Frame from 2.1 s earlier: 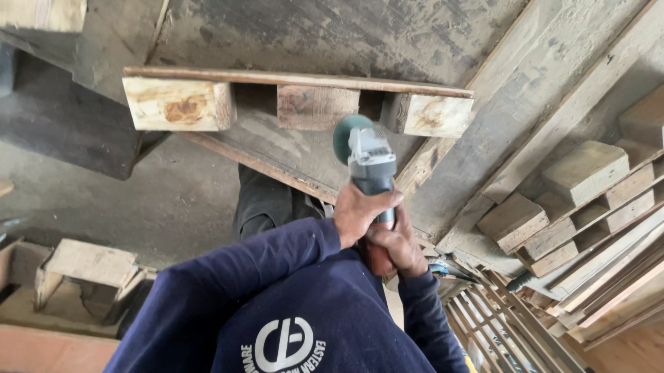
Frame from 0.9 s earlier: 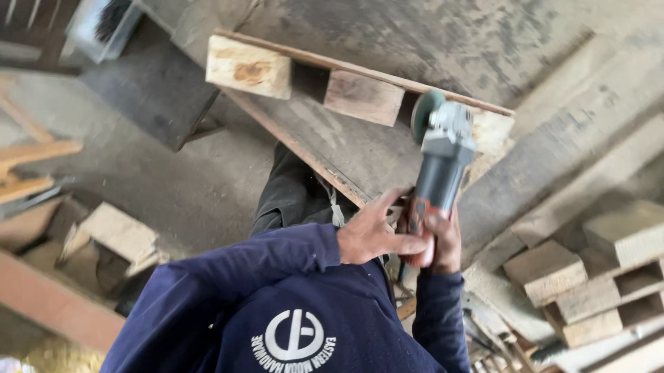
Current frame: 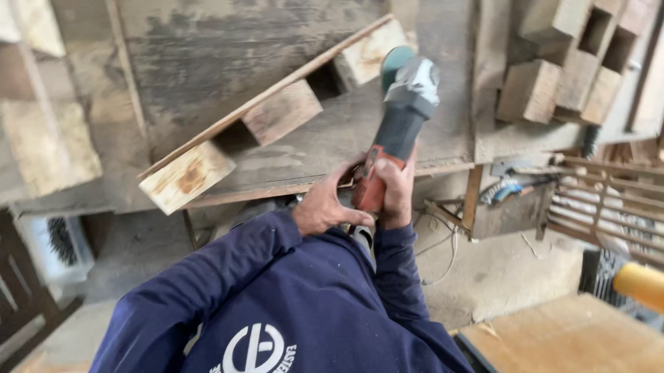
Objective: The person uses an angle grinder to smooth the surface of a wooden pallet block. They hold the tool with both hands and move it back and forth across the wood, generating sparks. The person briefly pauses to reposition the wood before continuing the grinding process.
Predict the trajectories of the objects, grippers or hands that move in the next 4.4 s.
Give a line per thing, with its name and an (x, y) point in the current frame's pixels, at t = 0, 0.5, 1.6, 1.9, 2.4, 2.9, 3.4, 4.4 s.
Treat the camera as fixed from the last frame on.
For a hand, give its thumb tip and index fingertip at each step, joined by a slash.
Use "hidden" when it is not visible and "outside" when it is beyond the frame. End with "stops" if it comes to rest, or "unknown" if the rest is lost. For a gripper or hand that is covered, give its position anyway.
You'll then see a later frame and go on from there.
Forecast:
angle grinder with red and grey body: (398, 130) (436, 166) (467, 96) (472, 91) (485, 95) (462, 95) stops
wooden pallet plank with three blocks: (279, 108) (279, 108) (279, 108) (279, 108) (279, 108) (287, 111) (270, 97) (258, 99)
left hand: (368, 225)/(365, 161) (457, 174)/(452, 174) (490, 91)/(482, 93) (496, 89)/(487, 89) (488, 106)/(463, 95) (318, 126)/(308, 70) (277, 71)/(253, 38) (255, 128)/(243, 59)
right hand: (382, 166)/(400, 132) (430, 200)/(443, 170) (481, 122)/(484, 83) (487, 118)/(492, 77) (483, 119)/(500, 85) (405, 124)/(403, 92) (289, 95)/(298, 57) (290, 103)/(295, 80)

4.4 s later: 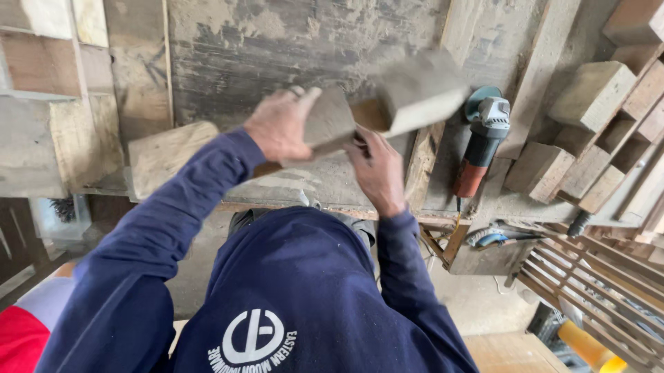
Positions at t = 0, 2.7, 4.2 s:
angle grinder with red and grey body: (481, 145) (481, 145) (500, 189)
wooden pallet plank with three blocks: (314, 126) (367, 166) (502, 206)
left hand: (310, 158)/(314, 94) outside (474, 187)/(480, 183)
right hand: (349, 146)/(358, 125) (358, 227)/(379, 203) (517, 206)/(524, 194)

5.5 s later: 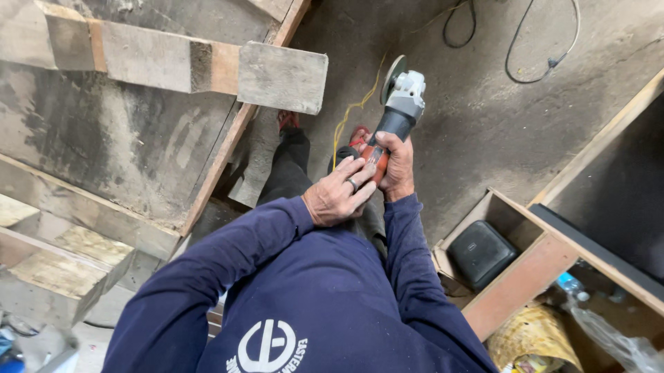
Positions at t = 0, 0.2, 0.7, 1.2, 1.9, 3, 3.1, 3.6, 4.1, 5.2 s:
angle grinder with red and grey body: (394, 122) (398, 120) (373, 132) (367, 138) (363, 140) (353, 134) (354, 135) (361, 139) stops
wooden pallet plank with three blocks: (154, 59) (154, 59) (178, 60) (171, 59) (168, 55) (160, 48) (165, 60) (172, 70) (168, 79) (164, 72)
left hand: (362, 201)/(375, 179) (366, 196)/(377, 175) (321, 37)/(313, 39) (314, 32)/(305, 48) (312, 31)/(304, 45) (298, 115)/(306, 43) (300, 129)/(309, 55) (310, 67)/(306, 60) (309, 69)/(300, 72) (305, 65)/(298, 70)
right hand: (383, 135)/(380, 129) (383, 131)/(379, 124) (361, 151)/(361, 132) (356, 157)/(353, 133) (350, 161)/(350, 138) (343, 153)/(341, 138) (345, 151)/(343, 134) (349, 153)/(347, 133) (354, 151)/(349, 132) (347, 158)/(347, 132)

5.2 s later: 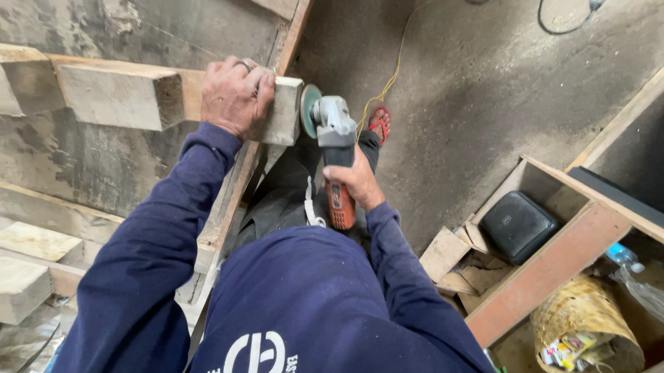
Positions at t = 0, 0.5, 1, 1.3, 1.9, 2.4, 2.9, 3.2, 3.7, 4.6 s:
angle grinder with red and grey body: (337, 153) (335, 162) (336, 159) (340, 147) (337, 154) (339, 161) (342, 159) (346, 149) (348, 142) (342, 159)
wooden pallet plank with three blocks: (117, 94) (116, 86) (115, 89) (107, 90) (119, 93) (106, 61) (103, 56) (114, 73) (114, 63) (119, 66)
left hand: (273, 75)/(267, 79) (274, 73)/(268, 76) (273, 72)/(266, 75) (270, 71)/(264, 73) (271, 65)/(264, 70) (282, 42)/(268, 43) (285, 33)/(268, 46) (283, 39)/(265, 51) (287, 44)/(272, 53) (289, 46)/(274, 54)
right hand: (326, 172)/(327, 141) (322, 181)/(323, 148) (325, 175)/(325, 141) (328, 163)/(330, 131) (324, 168)/(325, 137) (329, 176)/(326, 146) (336, 174)/(330, 154) (339, 160)/(332, 144) (341, 158)/(335, 144) (335, 168)/(328, 149)

